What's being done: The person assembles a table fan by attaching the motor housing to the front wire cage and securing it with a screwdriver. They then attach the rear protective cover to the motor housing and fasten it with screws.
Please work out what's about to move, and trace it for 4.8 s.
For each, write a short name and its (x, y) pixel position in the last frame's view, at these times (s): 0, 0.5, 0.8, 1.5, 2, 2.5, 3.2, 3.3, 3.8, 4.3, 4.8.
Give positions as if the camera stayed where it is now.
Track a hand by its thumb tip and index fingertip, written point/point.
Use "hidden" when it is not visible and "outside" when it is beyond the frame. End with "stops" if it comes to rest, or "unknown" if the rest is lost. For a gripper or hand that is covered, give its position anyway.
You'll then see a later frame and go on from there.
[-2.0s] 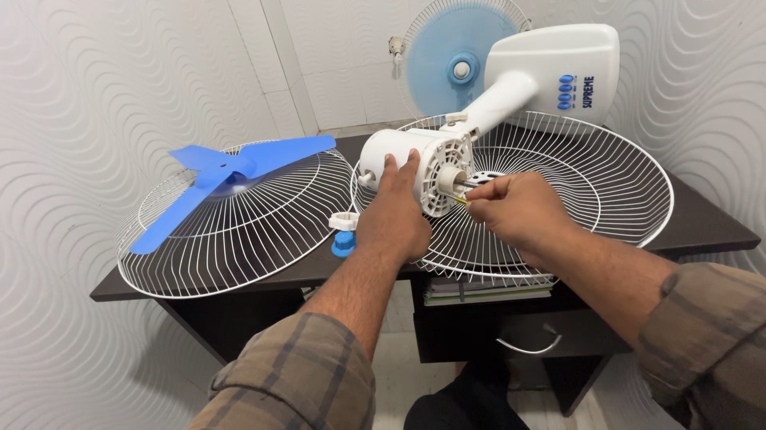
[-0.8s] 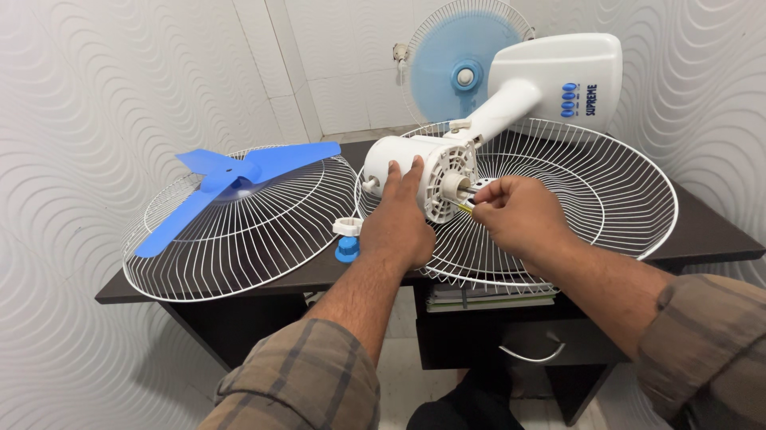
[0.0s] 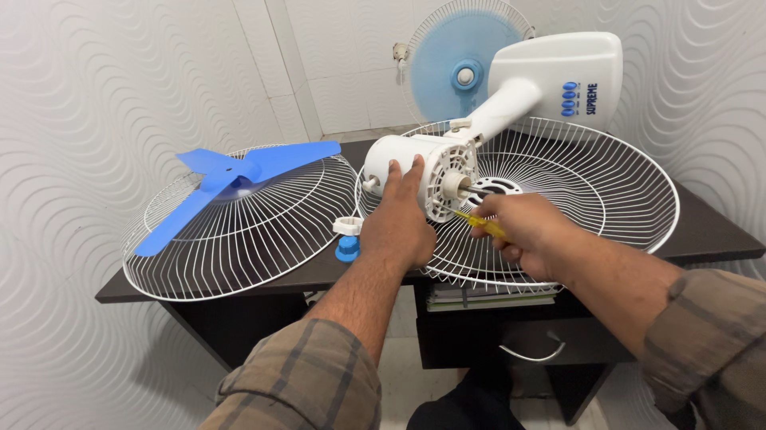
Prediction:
yellow-handled screwdriver: (478, 222) (482, 219) (482, 218) (474, 213) (476, 211) (468, 209) (467, 209) (470, 213) (470, 213) (467, 210) (473, 213)
right hand: (482, 211)/(480, 222) (483, 214)/(482, 220) (483, 214)/(481, 220) (481, 215)/(482, 222) (474, 226)/(473, 210) (473, 214)/(471, 215) (472, 216)/(471, 214) (470, 225)/(469, 216) (471, 224)/(472, 215) (469, 215)/(468, 214) (470, 228)/(471, 213)

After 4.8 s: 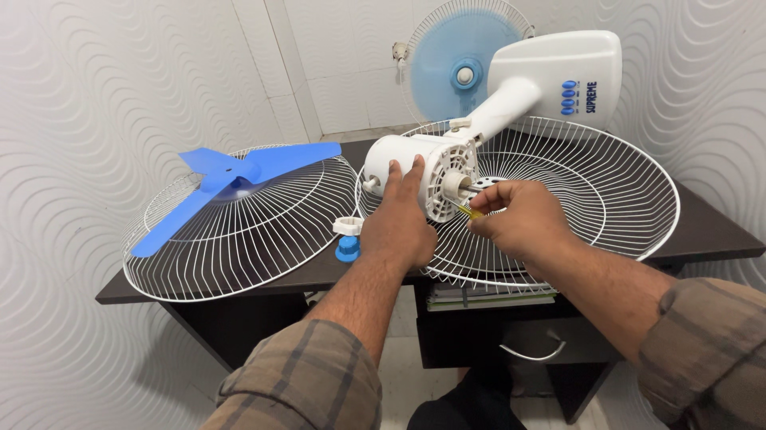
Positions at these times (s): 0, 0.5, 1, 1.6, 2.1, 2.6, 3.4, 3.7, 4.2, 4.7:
yellow-handled screwdriver: (473, 213) (464, 209) (468, 201) (484, 221) (480, 230) stops
right hand: (470, 228)/(471, 212) (465, 216)/(466, 212) (468, 220)/(469, 220) (455, 206)/(442, 206) (456, 212)/(445, 201) (453, 210)/(444, 202) (460, 234)/(447, 235) (474, 227)/(455, 233) (476, 227)/(453, 235) (482, 217)/(456, 231)

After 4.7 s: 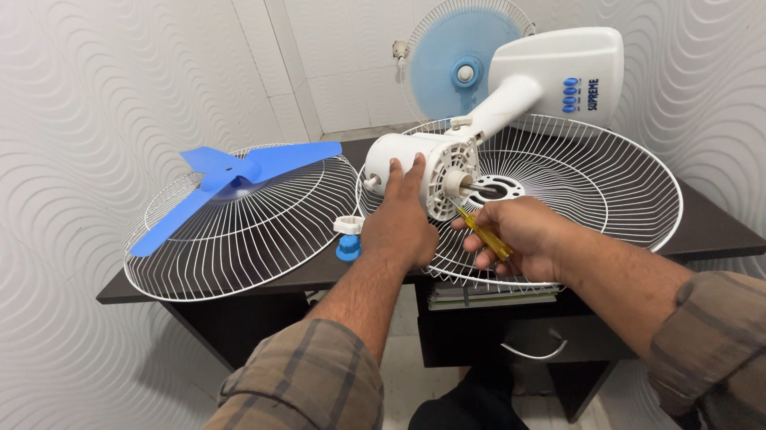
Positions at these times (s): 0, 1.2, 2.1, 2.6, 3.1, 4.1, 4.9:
yellow-handled screwdriver: (479, 231) (480, 227) (480, 226) (475, 218) (481, 219) (489, 191) (488, 227)
left hand: (420, 238)/(415, 155) (418, 238)/(415, 156) (422, 237)/(416, 155) (418, 237)/(415, 156) (420, 237)/(416, 155) (422, 236)/(414, 154) (439, 227)/(440, 195)
right hand: (482, 215)/(456, 230) (483, 210)/(455, 227) (479, 214)/(455, 226) (465, 231)/(462, 220) (479, 209)/(474, 221) (460, 200)/(481, 224) (462, 230)/(442, 195)

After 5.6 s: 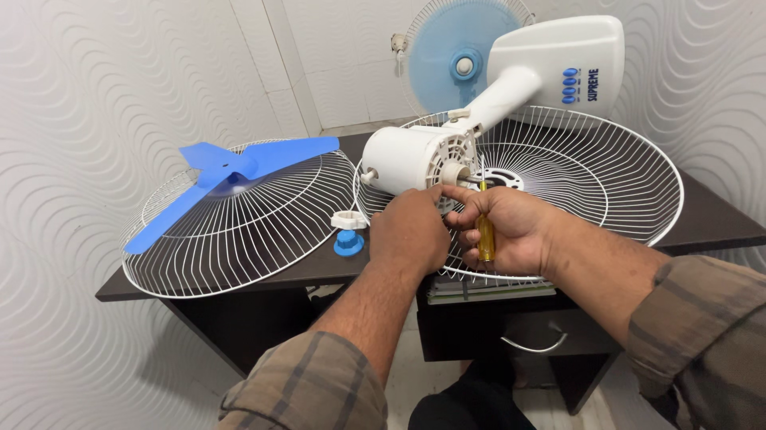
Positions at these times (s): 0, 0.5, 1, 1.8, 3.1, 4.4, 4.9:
yellow-handled screwdriver: (485, 221) (486, 221) (485, 219) (485, 219) (488, 220) (465, 222) (441, 209)
small metal screw: hidden hidden hidden hidden hidden (438, 198) (404, 188)
left hand: (438, 227)/(441, 190) (441, 229)/(438, 182) (445, 226)/(438, 205) (445, 227)/(438, 203) (437, 232)/(447, 193) (438, 197)/(426, 201) (408, 187)/(404, 188)
right hand: (461, 220)/(442, 189) (460, 219)/(434, 191) (461, 218)/(436, 190) (461, 218)/(436, 188) (464, 215)/(440, 194) (463, 225)/(448, 213) (449, 220)/(441, 209)

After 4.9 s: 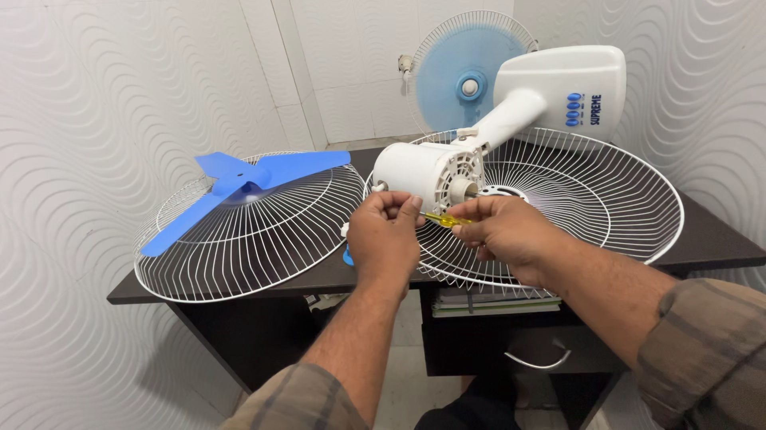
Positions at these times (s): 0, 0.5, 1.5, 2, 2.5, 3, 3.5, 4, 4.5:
yellow-handled screwdriver: (449, 221) (482, 175) (523, 192) (519, 193) (520, 192) (536, 186) (546, 182) (528, 184) (519, 187)
small metal screw: (413, 199) (366, 220) (346, 240) (337, 249) hidden hidden hidden hidden hidden
left hand: (417, 198)/(413, 199) (367, 223)/(370, 228) (341, 254)/(339, 261) (336, 260)/(333, 257) (344, 251)/(340, 238) (348, 241)/(329, 225) (450, 220)/(415, 186) (455, 235)/(413, 189) (462, 243)/(408, 186)
right hand: (457, 231)/(448, 220) (490, 182)/(473, 201) (523, 180)/(513, 204) (522, 182)/(512, 207) (520, 183)/(511, 206) (520, 181)/(518, 207) (516, 193)/(503, 200) (496, 189)/(484, 196) (494, 200)/(483, 204)

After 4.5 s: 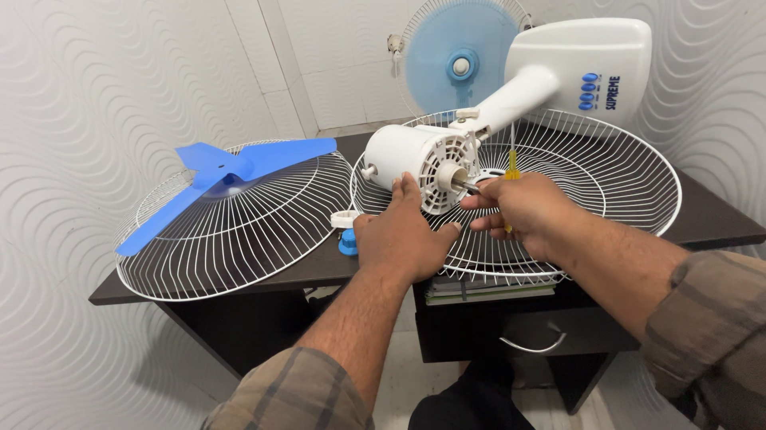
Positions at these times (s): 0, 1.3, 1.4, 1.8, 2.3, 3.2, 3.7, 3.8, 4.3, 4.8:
yellow-handled screwdriver: (512, 173) (696, 118) (734, 109) (760, 111) outside (631, 152) (612, 171) (621, 168) (633, 173) (703, 155)
white fan body with motor and base: (505, 105) (538, 115) (538, 114) (541, 115) (550, 119) (554, 120) (565, 123) (575, 132) (580, 140) (578, 139)
left hand: (455, 233)/(398, 175) (487, 231)/(445, 177) (492, 234)/(453, 182) (483, 236)/(454, 188) (472, 232)/(440, 182) (450, 202)/(430, 213) (437, 211)/(427, 217) (430, 223)/(421, 218) (424, 224)/(419, 222) (425, 224)/(419, 225)
right hand: (487, 187)/(476, 192) (651, 136)/(650, 130) (689, 128)/(690, 123) (712, 121)/(733, 101) (741, 107)/(724, 110) (613, 152)/(625, 149) (588, 182)/(592, 190) (599, 169)/(592, 181) (609, 168)/(605, 182) (674, 122)/(702, 107)

